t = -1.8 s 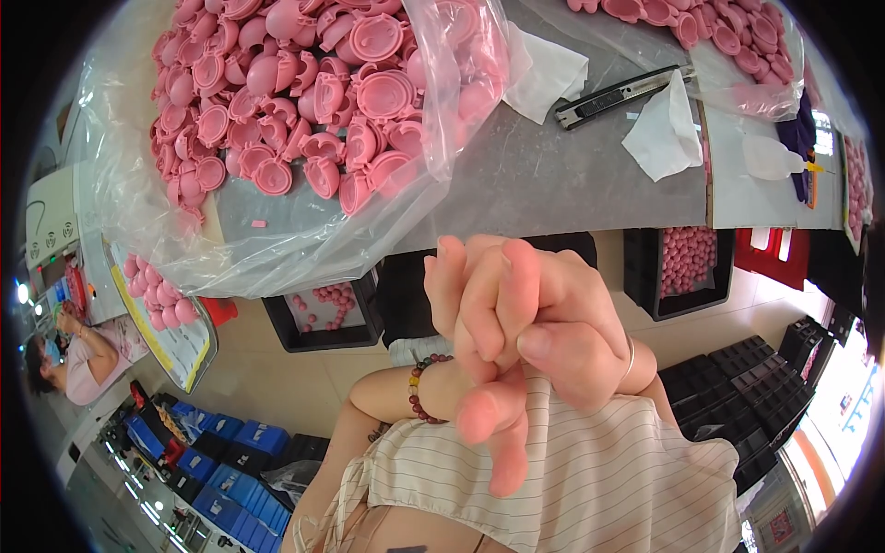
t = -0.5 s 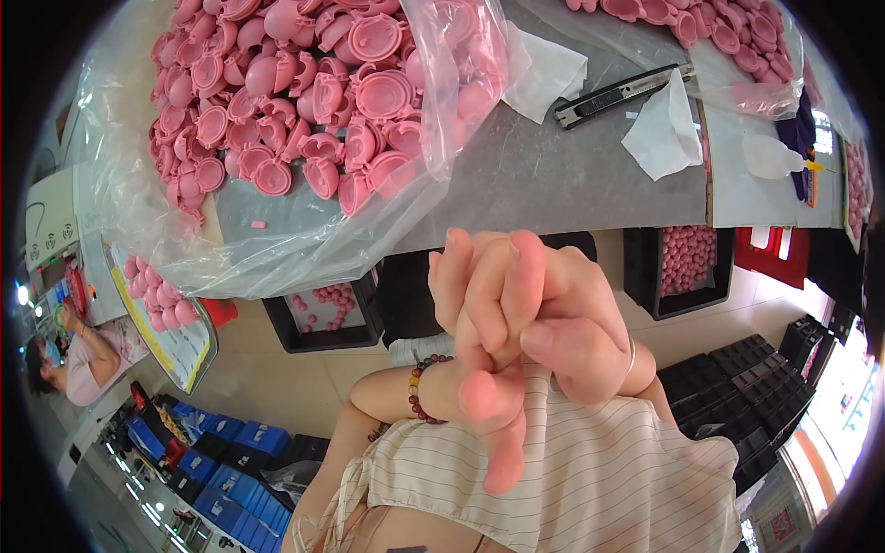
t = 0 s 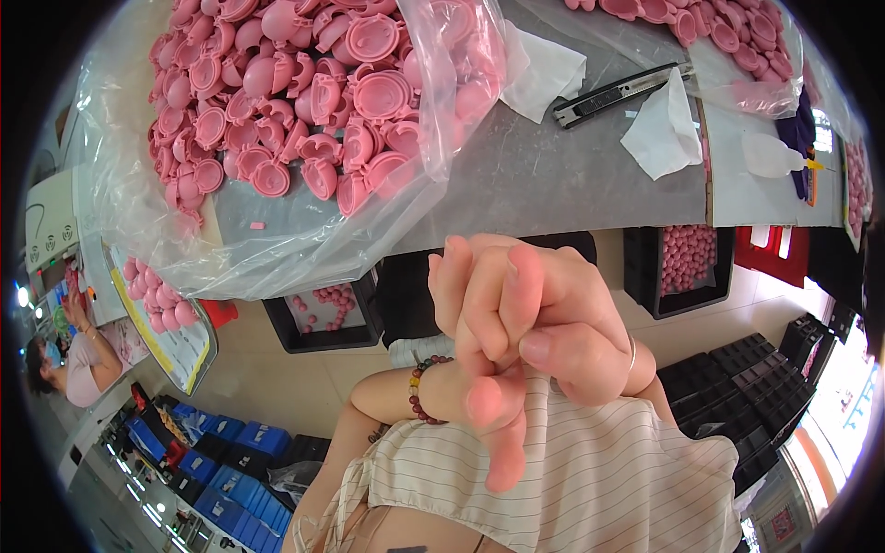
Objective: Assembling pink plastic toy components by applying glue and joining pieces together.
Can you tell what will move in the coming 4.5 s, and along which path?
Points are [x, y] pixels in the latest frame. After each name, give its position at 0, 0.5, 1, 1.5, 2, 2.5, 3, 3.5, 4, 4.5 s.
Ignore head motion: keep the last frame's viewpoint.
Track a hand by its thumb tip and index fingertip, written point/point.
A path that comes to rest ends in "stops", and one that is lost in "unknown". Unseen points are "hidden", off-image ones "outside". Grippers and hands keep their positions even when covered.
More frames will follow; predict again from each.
left hand: [518, 448]/[514, 334] [532, 429]/[534, 291] [528, 432]/[537, 305] [548, 391]/[460, 401] [518, 466]/[493, 305] [507, 483]/[480, 377] [511, 494]/[507, 348] [535, 469]/[511, 408] [532, 465]/[490, 417] [533, 464]/[471, 429]
right hand: [529, 344]/[506, 341] [536, 352]/[511, 347] [537, 350]/[514, 346] [541, 329]/[481, 292] [564, 289]/[520, 176] [558, 298]/[522, 182] [563, 304]/[513, 197] [549, 335]/[481, 271] [553, 336]/[494, 290] [522, 325]/[502, 232]

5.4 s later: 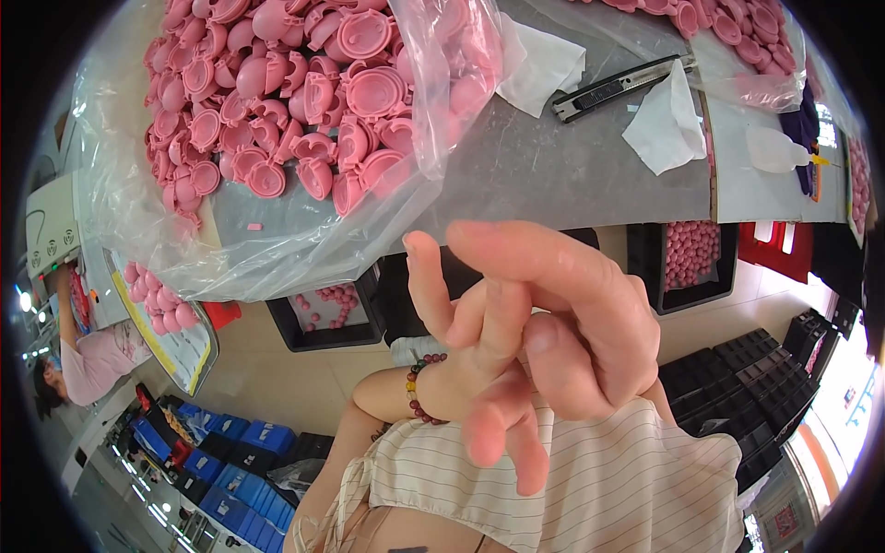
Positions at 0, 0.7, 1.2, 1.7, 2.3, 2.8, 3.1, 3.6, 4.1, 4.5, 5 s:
left hand: [541, 473]/[446, 468] [533, 452]/[444, 435] [510, 343]/[424, 336] [516, 367]/[421, 331] [507, 336]/[512, 324] [490, 403]/[514, 368] [517, 357]/[530, 327] [504, 354]/[504, 355] [515, 337]/[476, 333] [499, 332]/[454, 299] [498, 319]/[443, 264]
right hand: [542, 310]/[473, 245] [601, 368]/[571, 319] [557, 506]/[562, 430] [530, 451]/[575, 427] [534, 461]/[568, 429] [530, 471]/[560, 430] [522, 455]/[556, 427] [527, 472]/[552, 429] [520, 457]/[556, 427] [517, 472]/[551, 430] [519, 497]/[548, 434]

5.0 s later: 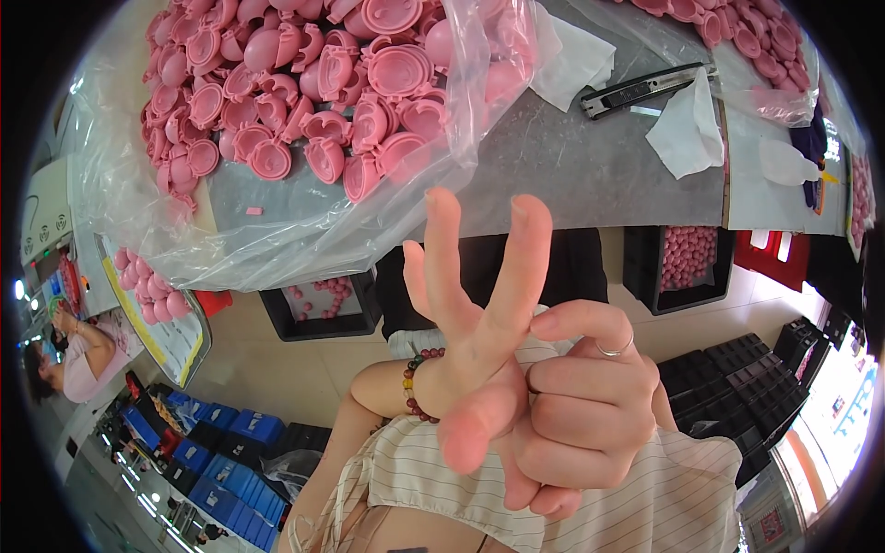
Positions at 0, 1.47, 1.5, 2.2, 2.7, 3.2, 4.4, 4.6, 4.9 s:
left hand: [506, 314]/[455, 256] [574, 403]/[576, 256] [580, 414]/[582, 267] [411, 384]/[527, 309] [519, 307]/[531, 301] [505, 317]/[514, 273] [495, 349]/[516, 270] unknown
right hand: [536, 496]/[557, 431] [520, 475]/[545, 437] [521, 476]/[546, 438] [464, 490]/[523, 444] [449, 468]/[523, 437] [452, 472]/[524, 437] [447, 467]/[521, 432] [448, 476]/[519, 439] [452, 473]/[519, 435]

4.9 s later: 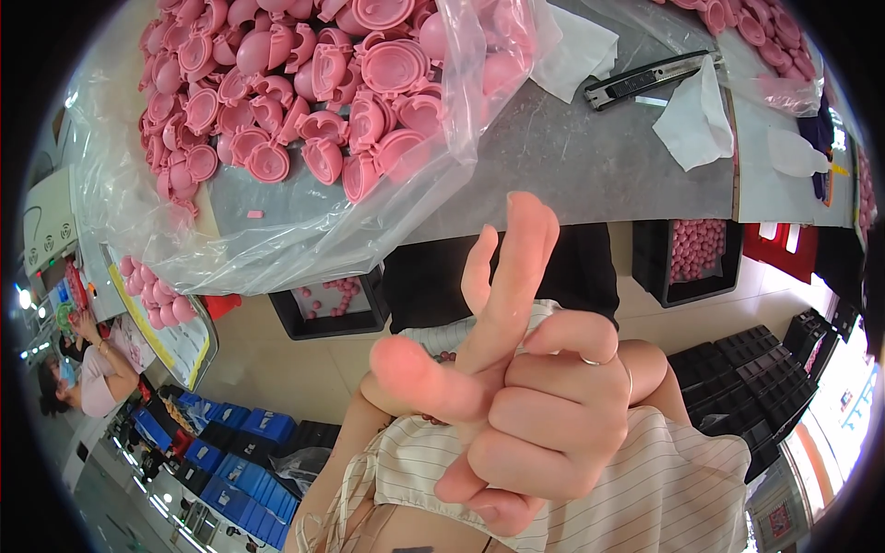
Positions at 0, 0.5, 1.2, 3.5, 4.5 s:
left hand: [498, 376]/[519, 268] [528, 335]/[548, 232] [514, 297]/[543, 253] [477, 317]/[508, 305] [508, 310]/[488, 296]
right hand: [459, 478]/[527, 438] [451, 480]/[530, 441] [450, 485]/[527, 444] [506, 463]/[546, 432] [505, 469]/[542, 436]

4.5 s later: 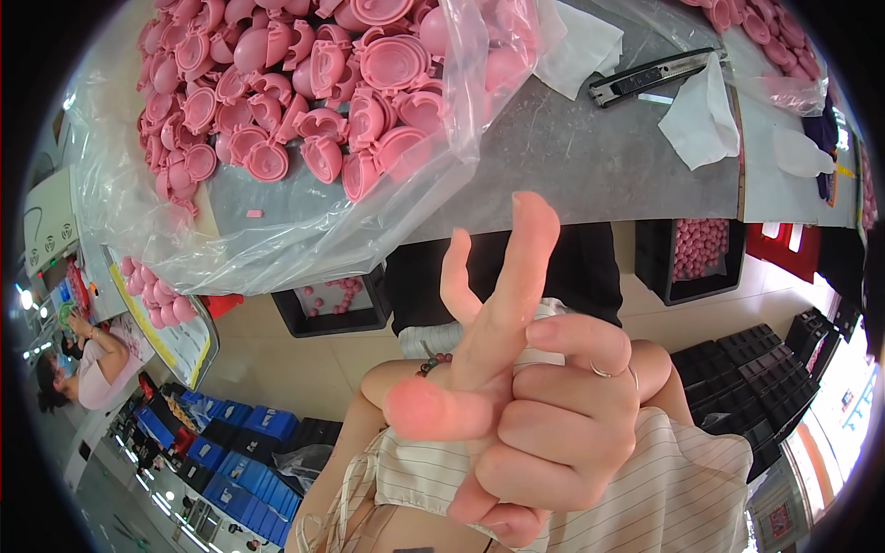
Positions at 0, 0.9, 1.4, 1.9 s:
left hand: [513, 308]/[494, 292] [431, 390]/[539, 335] [433, 369]/[499, 331] [471, 308]/[560, 303]
right hand: [512, 468]/[549, 435] [464, 451]/[508, 428] [470, 452]/[513, 430] [497, 451]/[540, 429]

